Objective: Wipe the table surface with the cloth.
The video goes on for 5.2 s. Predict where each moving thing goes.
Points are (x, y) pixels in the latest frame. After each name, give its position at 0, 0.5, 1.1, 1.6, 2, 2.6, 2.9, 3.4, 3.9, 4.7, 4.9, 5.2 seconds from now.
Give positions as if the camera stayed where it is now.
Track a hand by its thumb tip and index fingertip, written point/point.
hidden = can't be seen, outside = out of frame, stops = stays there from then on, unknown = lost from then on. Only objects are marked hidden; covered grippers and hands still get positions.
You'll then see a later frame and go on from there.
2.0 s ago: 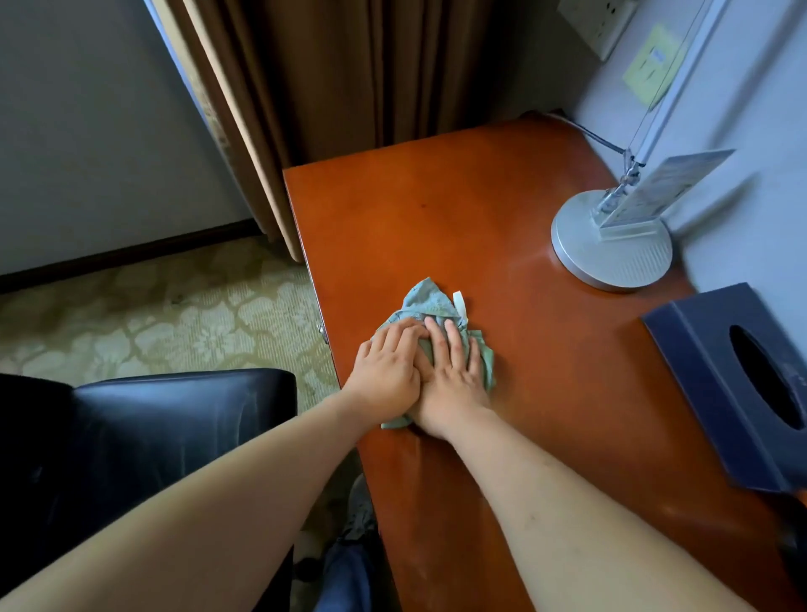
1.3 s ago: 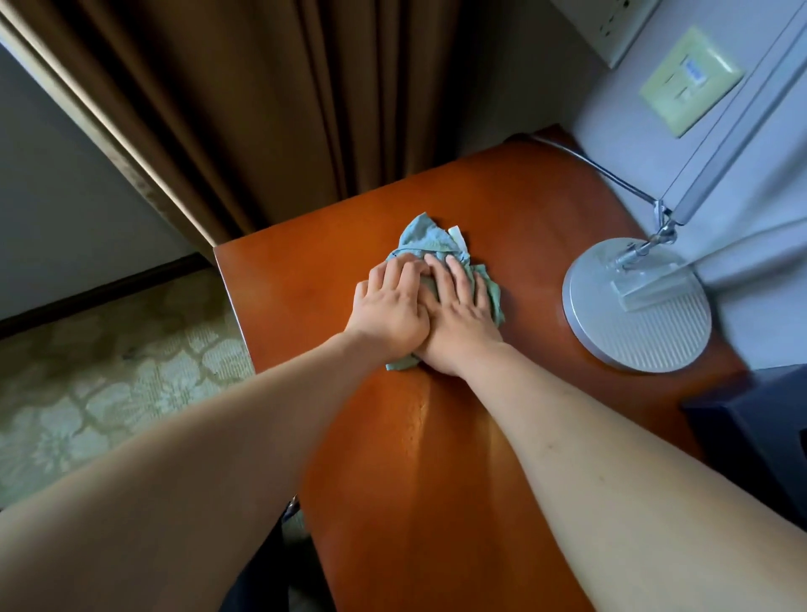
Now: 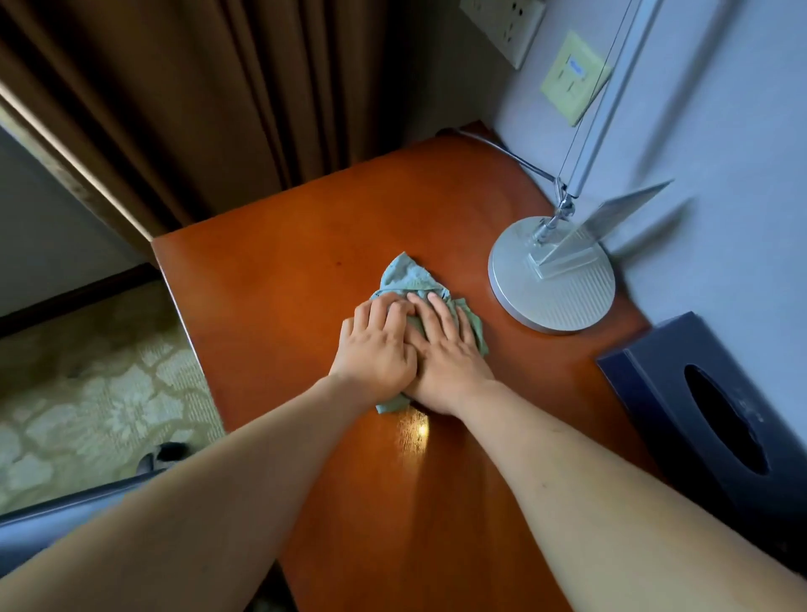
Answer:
light green cleaning cloth: (420, 313) (427, 259) (469, 399) (525, 528) (519, 401) (557, 550) outside outside (541, 452) (584, 583) outside outside
left hand: (404, 340)/(403, 310) (412, 280)/(414, 254) (451, 428)/(455, 387) (504, 571)/(504, 513) (501, 435)/(503, 396) (536, 580)/(541, 531) outside outside (521, 466)/(526, 436) (570, 602)/(561, 554) outside outside
right hand: (393, 361)/(400, 297) (395, 306)/(411, 243) (424, 460)/(454, 379) (474, 592)/(510, 506) (477, 459)/(504, 381) outside/(532, 524) outside outside (494, 500)/(519, 427) outside/(561, 559) outside outside

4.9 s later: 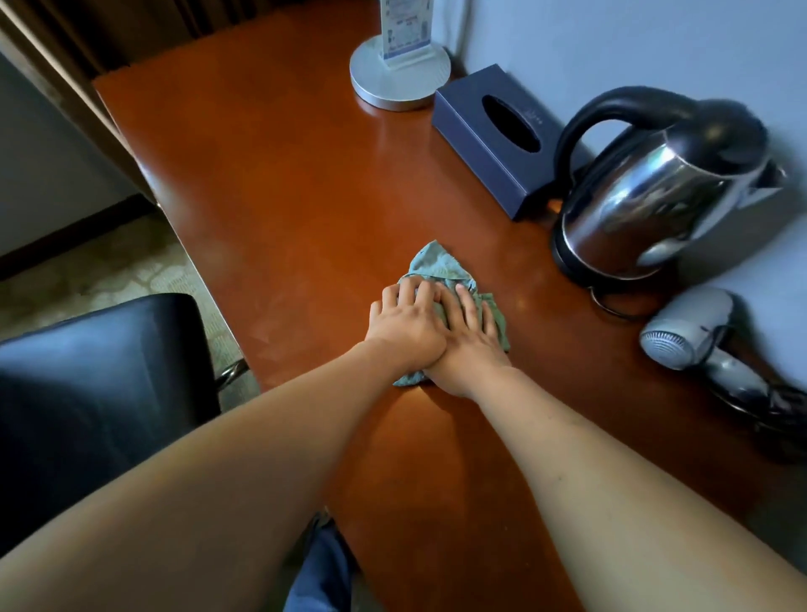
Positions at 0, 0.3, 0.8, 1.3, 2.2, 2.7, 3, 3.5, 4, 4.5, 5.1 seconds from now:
light green cleaning cloth: (446, 298) (503, 363) (435, 288) (306, 174) (311, 337) (302, 331) (263, 239) (252, 213) (320, 380) (397, 521) (385, 357)
left hand: (434, 310)/(433, 288) (494, 380)/(485, 350) (422, 307)/(427, 282) (286, 188)/(293, 172) (297, 368)/(296, 338) (280, 360)/(288, 337) (240, 262)/(248, 245) (233, 230)/(244, 212) (307, 412)/(305, 372) (386, 549)/(375, 495) (374, 375)/(369, 348)
right hand: (404, 349)/(425, 284) (458, 422)/(483, 350) (406, 336)/(426, 271) (271, 215)/(288, 163) (278, 408)/(287, 329) (276, 392)/(274, 319) (237, 290)/(239, 230) (220, 260)/(229, 206) (284, 458)/(292, 371) (357, 610)/(370, 516) (343, 425)/(363, 347)

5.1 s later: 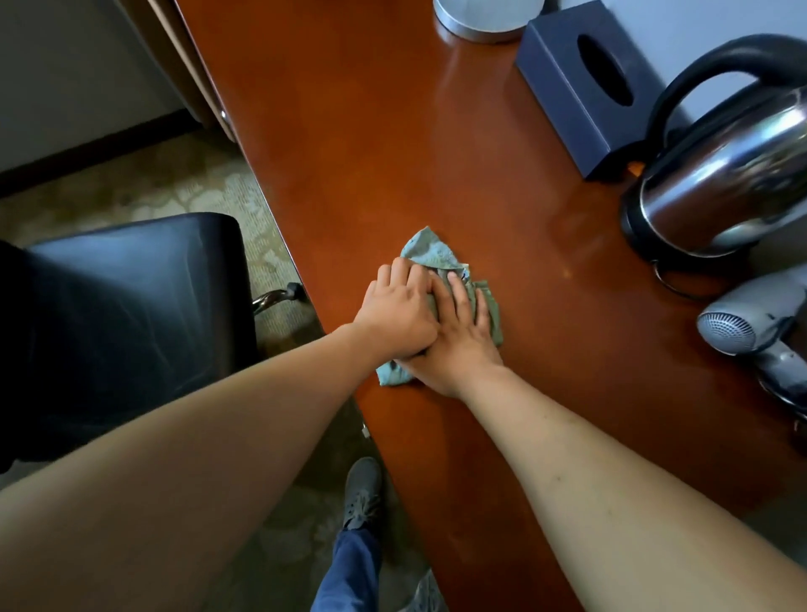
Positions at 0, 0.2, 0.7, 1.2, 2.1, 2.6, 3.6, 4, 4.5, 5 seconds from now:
light green cleaning cloth: (438, 289) (445, 233) (452, 238) (561, 421) (576, 337) (580, 344) (637, 518) (636, 569) (646, 560) (686, 474)
left hand: (424, 305)/(421, 279) (433, 246)/(432, 224) (438, 248)/(437, 229) (545, 443)/(539, 403) (555, 353)/(563, 331) (546, 375)/(566, 333) (600, 557)/(618, 504) outside/(629, 557) (629, 604)/(633, 542) (665, 504)/(663, 452)
right hand: (390, 346)/(416, 277) (397, 284)/(426, 224) (405, 287)/(430, 224) (512, 484)/(549, 411) (527, 390)/(552, 321) (527, 391)/(553, 324) (578, 570)/(605, 494) outside/(612, 548) outside/(618, 538) (648, 530)/(654, 452)

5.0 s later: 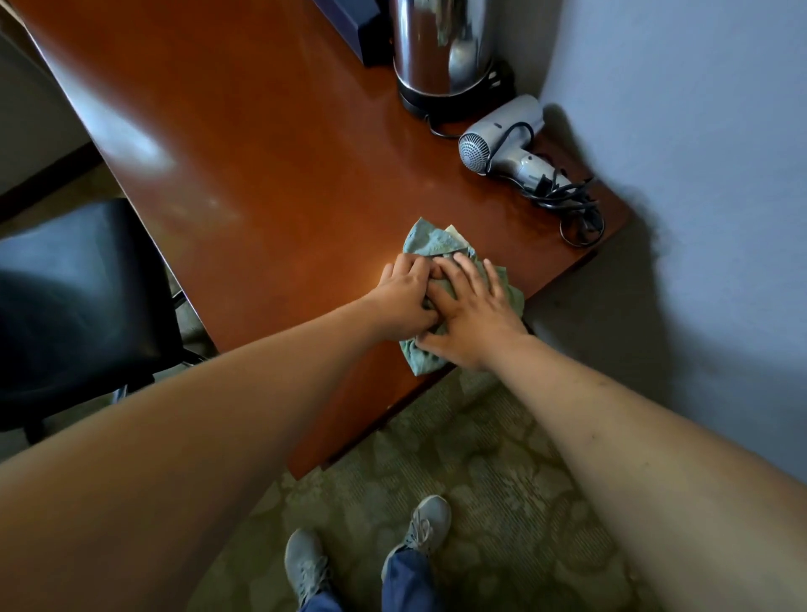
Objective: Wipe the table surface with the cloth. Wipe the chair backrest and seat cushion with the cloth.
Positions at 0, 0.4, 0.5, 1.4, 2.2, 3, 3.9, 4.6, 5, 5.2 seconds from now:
light green cleaning cloth: (448, 280) (442, 277) (444, 279) (296, 410) (251, 302) (252, 322) (297, 439) outside outside outside
left hand: (433, 310)/(433, 270) (432, 304)/(433, 263) (428, 307)/(433, 268) (268, 432)/(292, 393) (230, 335)/(245, 293) (232, 357)/(238, 314) (280, 509)/(286, 447) outside outside outside
right hand: (417, 332)/(421, 270) (411, 325)/(425, 262) (405, 329)/(427, 264) (255, 448)/(292, 389) (216, 351)/(232, 285) (226, 390)/(227, 305) (293, 527)/(284, 442) outside outside outside

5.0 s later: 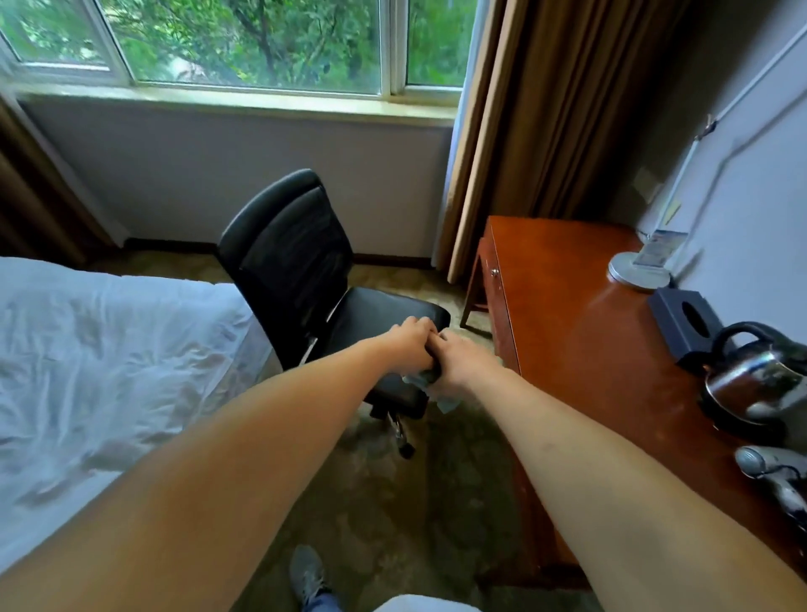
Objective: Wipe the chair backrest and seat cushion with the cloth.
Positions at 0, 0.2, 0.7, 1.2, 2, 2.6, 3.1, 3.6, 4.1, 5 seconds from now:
light green cleaning cloth: (430, 375) (377, 325) (284, 265) (282, 223) (315, 182) (310, 180) (313, 178) (304, 189) (304, 209) (315, 269)
black leather office chair: (335, 315) (335, 315) (335, 315) (335, 315) (335, 315) (324, 331) (323, 339) (326, 338) (332, 341) (357, 347)
left hand: (429, 361)/(434, 337) (372, 317)/(377, 297) (281, 262)/(288, 245) (278, 214)/(284, 204) (313, 170)/(318, 162) (286, 162)/(288, 164) (284, 171)/(286, 170) (281, 171)/(287, 167) (265, 179)/(276, 179) (235, 219)/(229, 220)
right hand: (409, 388)/(419, 334) (356, 343)/(363, 293) (268, 280)/(278, 237) (277, 233)/(275, 198) (313, 186)/(310, 162) (303, 181)/(319, 172) (306, 175)/(325, 170) (299, 186)/(317, 179) (296, 205)/(318, 200) (303, 262)/(330, 254)

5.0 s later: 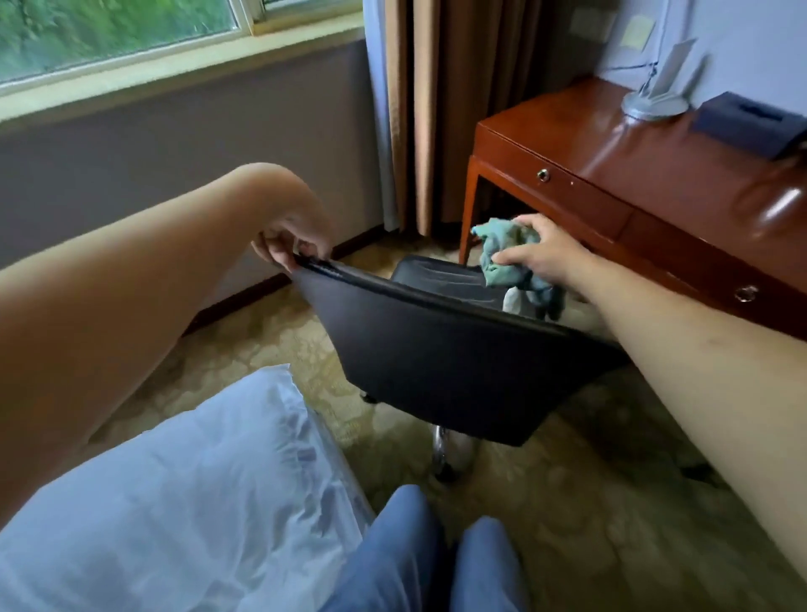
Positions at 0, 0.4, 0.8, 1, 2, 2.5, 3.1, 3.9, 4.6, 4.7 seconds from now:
light green cleaning cloth: (511, 259) (534, 298) (496, 357) (484, 357) (369, 352) (481, 350) (557, 348) (564, 333) (560, 351) (535, 362)
black leather office chair: (448, 353) (436, 401) (432, 433) (427, 432) (428, 422) (414, 415) (424, 417) (458, 416) stops
left hand: (312, 258)/(301, 265) (356, 277)/(331, 284) (387, 310)/(375, 308) (395, 311)/(386, 310) (414, 302)/(414, 317) (434, 299)/(434, 310) (441, 294)/(410, 310) (565, 266)/(531, 294) (594, 314)/(573, 313) (596, 310)/(576, 306)
right hand: (493, 258)/(510, 224) (509, 315)/(554, 252) (469, 375)/(517, 330) (448, 374)/(501, 343) (335, 360)/(369, 342) (447, 345)/(493, 338) (529, 340)/(576, 330) (522, 356)/(555, 324) (539, 352)/(590, 333) (512, 360)/(556, 340)

